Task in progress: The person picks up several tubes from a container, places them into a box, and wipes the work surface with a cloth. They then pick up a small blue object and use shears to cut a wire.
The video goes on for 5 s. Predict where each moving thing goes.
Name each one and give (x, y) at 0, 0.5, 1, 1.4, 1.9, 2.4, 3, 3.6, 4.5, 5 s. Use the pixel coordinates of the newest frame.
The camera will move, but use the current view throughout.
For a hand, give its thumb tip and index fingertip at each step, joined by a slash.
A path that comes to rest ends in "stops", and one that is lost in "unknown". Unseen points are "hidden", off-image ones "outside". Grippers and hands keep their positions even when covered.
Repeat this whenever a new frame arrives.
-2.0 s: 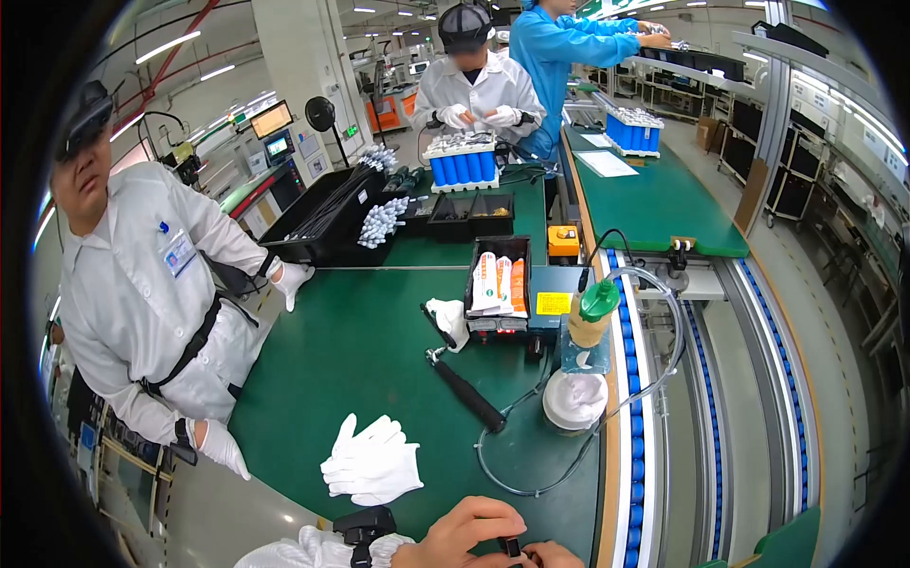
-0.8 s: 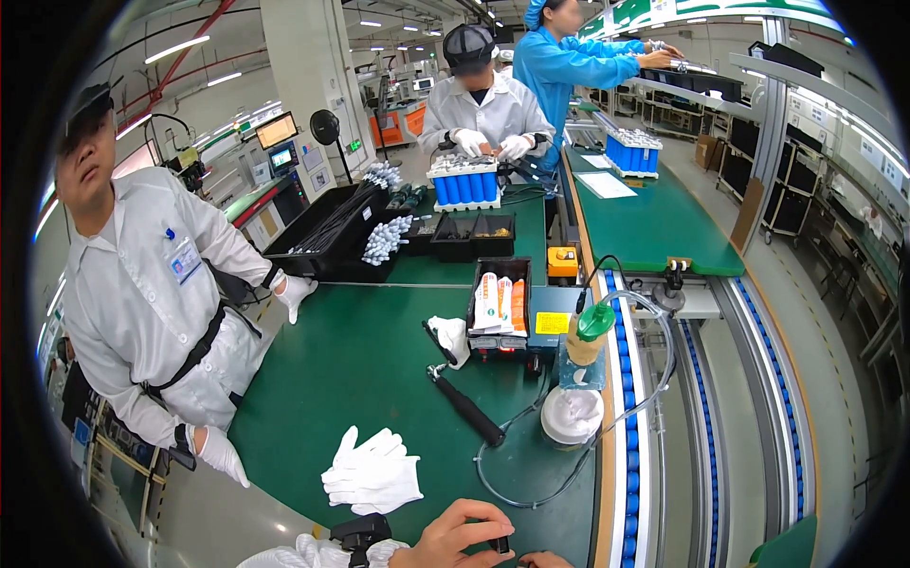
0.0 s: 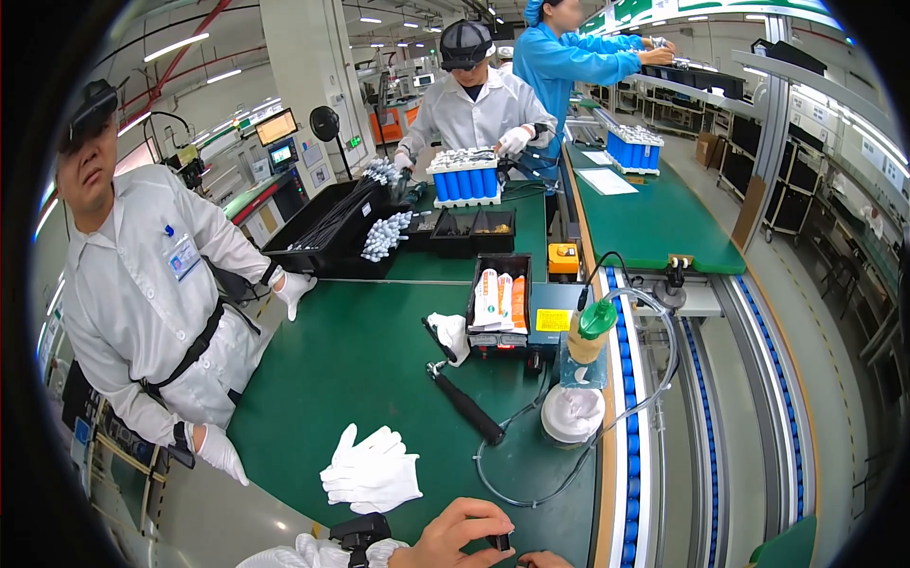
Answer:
small black and blue device: (499, 541) (496, 540) (498, 541) (500, 540) (506, 544) (507, 545) (505, 545) (473, 476) (484, 491) (470, 484)
left hand: (513, 551)/(508, 527) (505, 549)/(502, 526) (506, 548)/(503, 526) (510, 545)/(506, 524) (514, 551)/(513, 530) (513, 552)/(513, 533) (510, 554)/(508, 532) (481, 489)/(482, 466) (493, 504)/(496, 481) (478, 495)/(479, 468)

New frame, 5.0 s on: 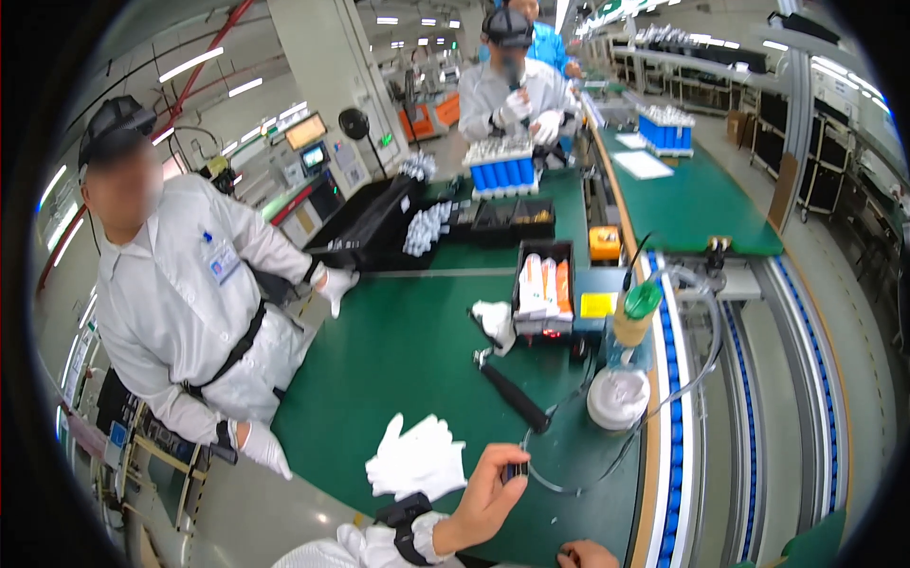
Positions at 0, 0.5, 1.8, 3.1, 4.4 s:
small black and blue device: (515, 473) (514, 483) (528, 559) (513, 487) hidden
left hand: (523, 484)/(524, 457) (522, 496)/(521, 467) outside/(537, 553) (527, 491)/(521, 476) (550, 481)/(552, 468)
right hand: (566, 555)/(569, 546) (566, 559)/(570, 550) (566, 559)/(570, 549) (564, 560)/(569, 550) (540, 541)/(545, 536)

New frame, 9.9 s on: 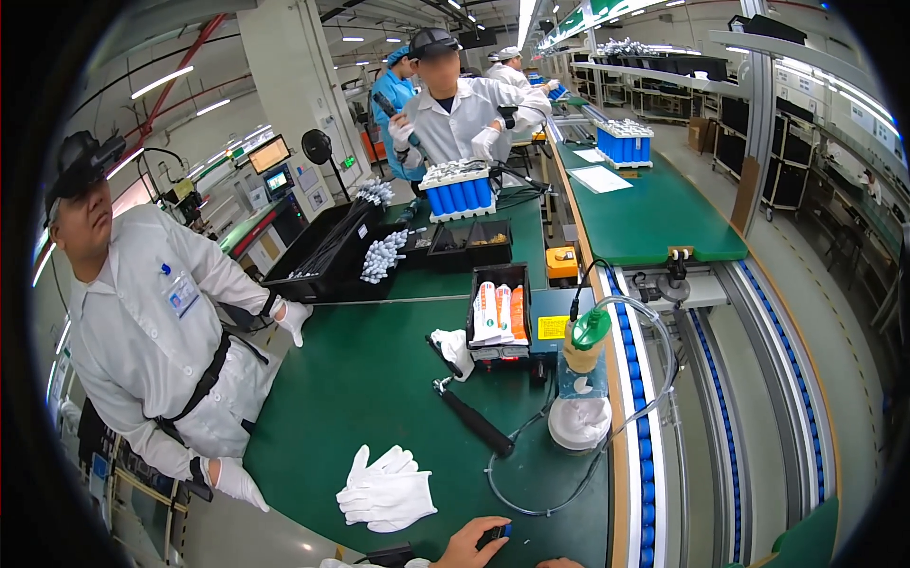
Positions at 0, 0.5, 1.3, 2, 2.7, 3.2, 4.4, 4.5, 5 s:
small black and blue device: (495, 535) (498, 550) (501, 558) (500, 558) (501, 556) (503, 564) (499, 555) (503, 558) (508, 556)
left hand: (504, 541)/(503, 524) (512, 558)/(508, 543) (514, 563)/(512, 545) (516, 565)/(511, 548) (512, 562)/(510, 546) outside/(519, 553) (511, 559)/(513, 546) (513, 561)/(515, 549) (519, 564)/(520, 551)

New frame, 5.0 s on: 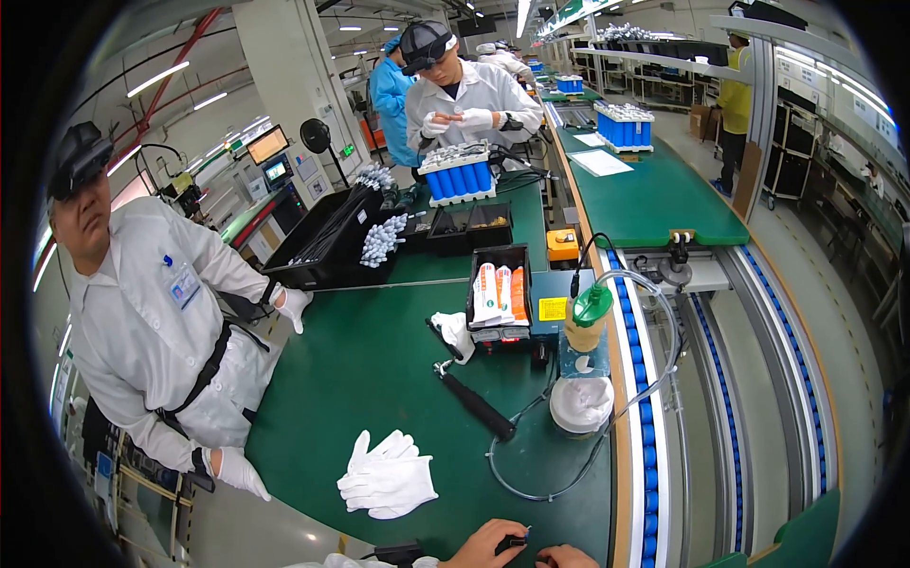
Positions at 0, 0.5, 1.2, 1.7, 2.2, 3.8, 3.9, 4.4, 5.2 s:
left hand: (521, 550)/(522, 537) (534, 543)/(533, 530) (537, 541)/(536, 527) (537, 542)/(535, 530) (538, 542)/(536, 530) (524, 555)/(526, 543) (527, 560)/(530, 546) (535, 560)/(536, 546) (539, 561)/(536, 548)

